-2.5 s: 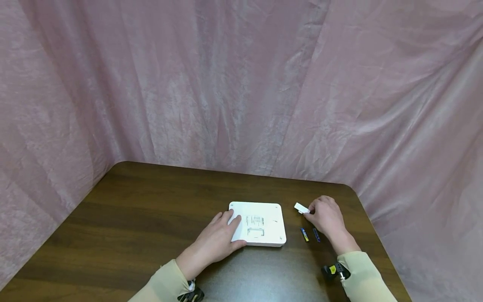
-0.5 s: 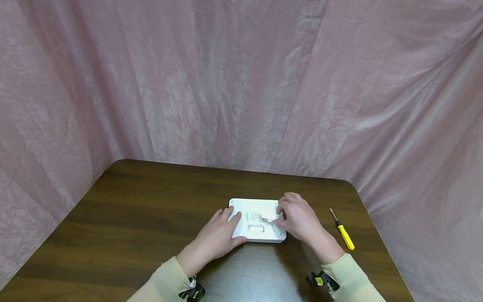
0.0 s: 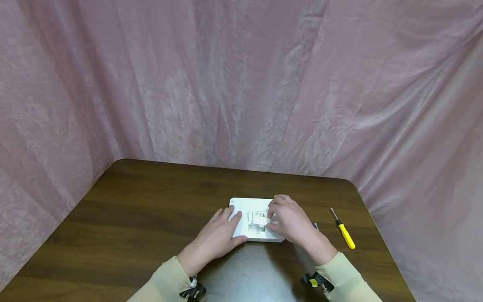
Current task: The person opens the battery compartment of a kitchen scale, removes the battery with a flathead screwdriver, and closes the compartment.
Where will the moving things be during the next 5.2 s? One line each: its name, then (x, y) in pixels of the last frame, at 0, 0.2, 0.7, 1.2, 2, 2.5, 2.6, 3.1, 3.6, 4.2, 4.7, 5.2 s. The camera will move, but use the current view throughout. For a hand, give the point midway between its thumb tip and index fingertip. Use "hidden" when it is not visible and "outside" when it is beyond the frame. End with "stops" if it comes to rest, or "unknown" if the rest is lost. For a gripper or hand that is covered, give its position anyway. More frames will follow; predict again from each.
right hand: (267, 223) (264, 225) (263, 228) (263, 228) (263, 228) (261, 229) (260, 229) (258, 228) (258, 216) stops

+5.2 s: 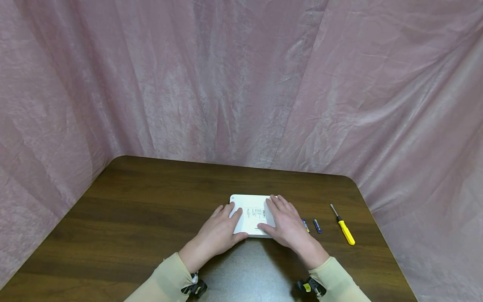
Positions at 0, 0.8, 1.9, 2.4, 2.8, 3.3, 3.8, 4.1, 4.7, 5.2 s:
white kitchen scale: (257, 216) (257, 216) (257, 216) (257, 216) (257, 216) (257, 216) (257, 216) (257, 217) (256, 212) (256, 204)
left hand: (243, 222) (242, 222) (238, 212) (236, 210) (236, 209) (239, 211) unknown

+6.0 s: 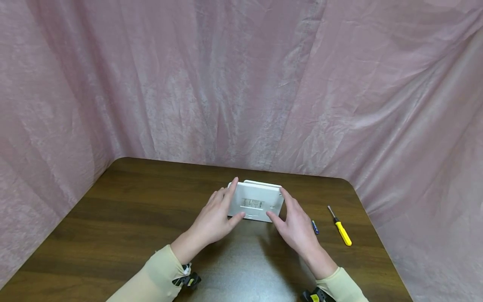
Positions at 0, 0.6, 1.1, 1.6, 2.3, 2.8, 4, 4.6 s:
white kitchen scale: (255, 201) (256, 197) (255, 198) (256, 203) (256, 214) stops
left hand: (238, 196) (238, 197) (236, 201) (234, 208) (238, 225) (235, 216) (239, 197) (236, 209)
right hand: (272, 199) (272, 199) (273, 202) (275, 209) (270, 216) (270, 220) (266, 238) (267, 219)

